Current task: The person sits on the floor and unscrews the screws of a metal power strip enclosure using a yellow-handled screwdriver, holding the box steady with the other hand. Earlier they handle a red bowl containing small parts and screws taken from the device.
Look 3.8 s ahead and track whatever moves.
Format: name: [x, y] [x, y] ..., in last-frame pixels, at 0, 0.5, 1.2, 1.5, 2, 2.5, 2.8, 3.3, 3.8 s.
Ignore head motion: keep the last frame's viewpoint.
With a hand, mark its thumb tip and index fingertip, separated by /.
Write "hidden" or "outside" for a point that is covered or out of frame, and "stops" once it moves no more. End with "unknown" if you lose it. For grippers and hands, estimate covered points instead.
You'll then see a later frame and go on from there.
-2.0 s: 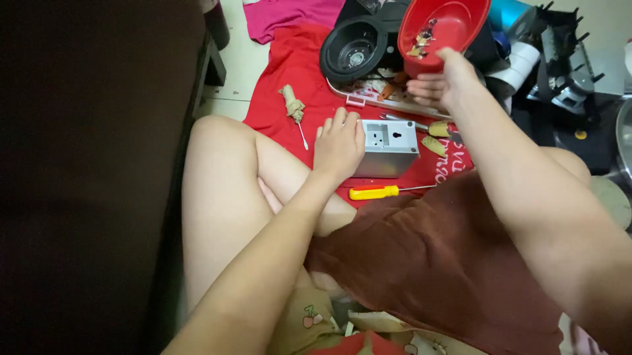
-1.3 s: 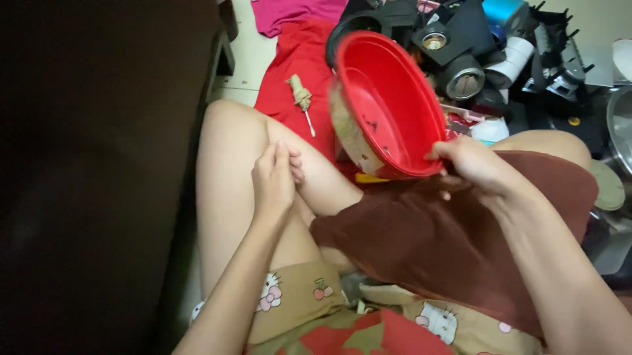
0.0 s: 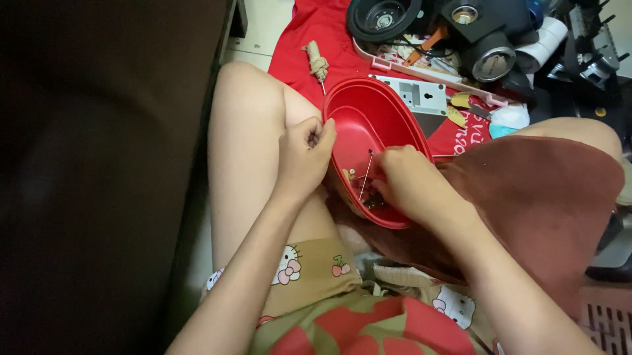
red plastic bowl: [376, 151] [377, 150] [377, 147] [376, 146] [381, 155] [381, 158] [400, 154] outside outside
left hand: [331, 124]/[324, 151] [330, 123]/[323, 150] [332, 125]/[323, 152] [331, 124]/[322, 151] [336, 121]/[325, 150] [337, 123]/[334, 151] [317, 106]/[330, 135] [321, 127]/[328, 140] [324, 122]/[332, 138]
right hand: [380, 185]/[381, 181] [380, 192]/[381, 192] [373, 185]/[372, 180] [371, 187]/[362, 175] [387, 144]/[385, 151] [501, 140]/[501, 167] [440, 195]/[433, 224] [522, 32]/[509, 47] [525, 12]/[516, 33]

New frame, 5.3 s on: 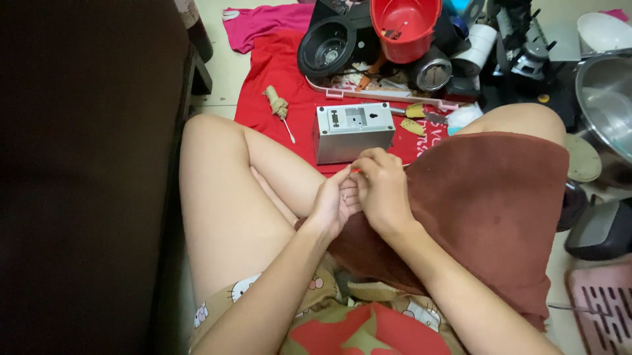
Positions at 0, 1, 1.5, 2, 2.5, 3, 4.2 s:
left hand: [351, 162]/[353, 181] [342, 152]/[338, 178] [328, 156]/[340, 180] [330, 166]/[346, 181] [340, 174]/[345, 184] [342, 175]/[346, 182] [344, 179]/[345, 186]
right hand: [352, 176]/[353, 173] [343, 165]/[355, 174] [335, 132]/[351, 148] [329, 128]/[338, 128] [327, 132]/[329, 135] stops

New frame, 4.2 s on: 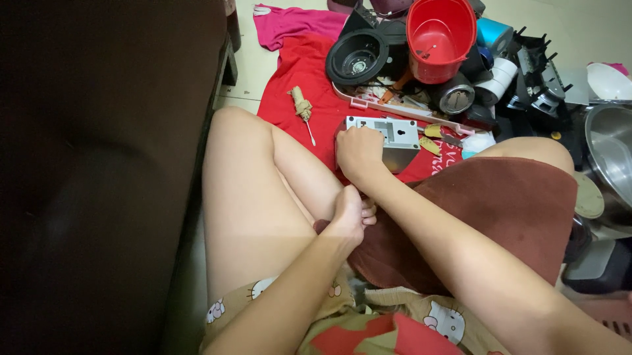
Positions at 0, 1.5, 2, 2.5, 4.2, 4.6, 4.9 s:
left hand: [362, 189]/[363, 196] [347, 167]/[360, 182] [353, 168]/[375, 166] [348, 172]/[375, 165] [358, 194]/[354, 195] [317, 221]/[324, 240] [339, 178]/[357, 193]
right hand: [348, 141]/[352, 146] [343, 187]/[358, 196] [354, 192]/[365, 199] [357, 194]/[371, 194] [319, 177]/[302, 152] [178, 340]/[208, 314] [186, 288]/[202, 273]

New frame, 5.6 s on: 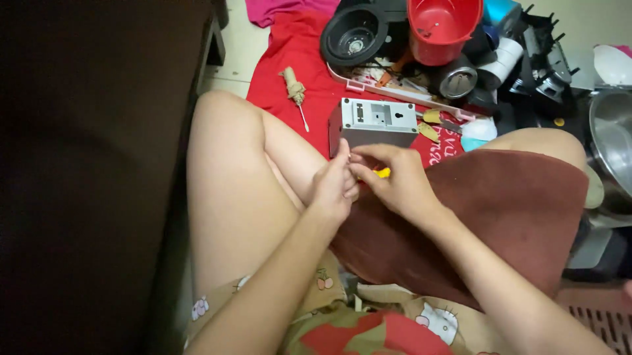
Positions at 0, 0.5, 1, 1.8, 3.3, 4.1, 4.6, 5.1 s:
left hand: [341, 139]/[355, 159] [348, 144]/[354, 163] [335, 149]/[362, 164] [337, 160]/[369, 170] stops
right hand: [352, 170]/[350, 153] [356, 167]/[355, 161] [365, 136]/[364, 135] [346, 103]/[348, 101] stops

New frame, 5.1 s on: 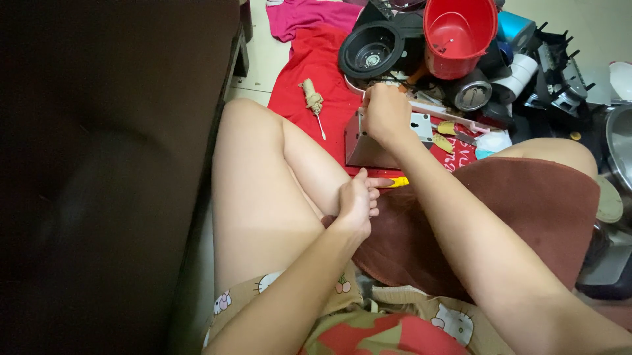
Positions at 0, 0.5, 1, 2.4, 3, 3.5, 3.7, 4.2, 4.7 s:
left hand: [359, 171]/[390, 182] [360, 170]/[389, 182] [360, 169]/[388, 182] [354, 169]/[373, 179] [346, 172]/[366, 174] [344, 178]/[365, 180] [346, 177]/[366, 180] [356, 176]/[366, 180] [360, 173]/[366, 180]
right hand: [368, 114]/[364, 111] [365, 113]/[365, 111] [363, 113]/[368, 106] [365, 163]/[367, 163] [360, 202]/[360, 191] [363, 208]/[363, 203] [363, 210]/[363, 205] [367, 210]/[363, 203] [367, 204]/[365, 201]

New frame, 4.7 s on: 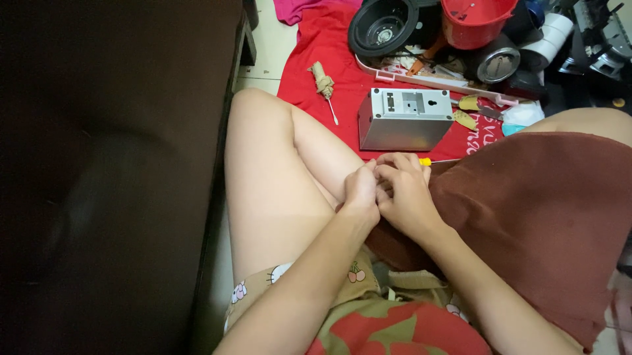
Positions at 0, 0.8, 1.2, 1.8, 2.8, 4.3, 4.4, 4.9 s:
left hand: [371, 157]/[378, 165] [384, 161]/[387, 170] [385, 160]/[387, 170] [381, 162]/[384, 169] [375, 162]/[398, 172] [374, 161]/[382, 166] stops
right hand: [378, 190]/[376, 186] [390, 173]/[393, 172] [391, 175]/[393, 172] [393, 174]/[392, 172] [449, 118]/[450, 112] [380, 193]/[375, 183] stops

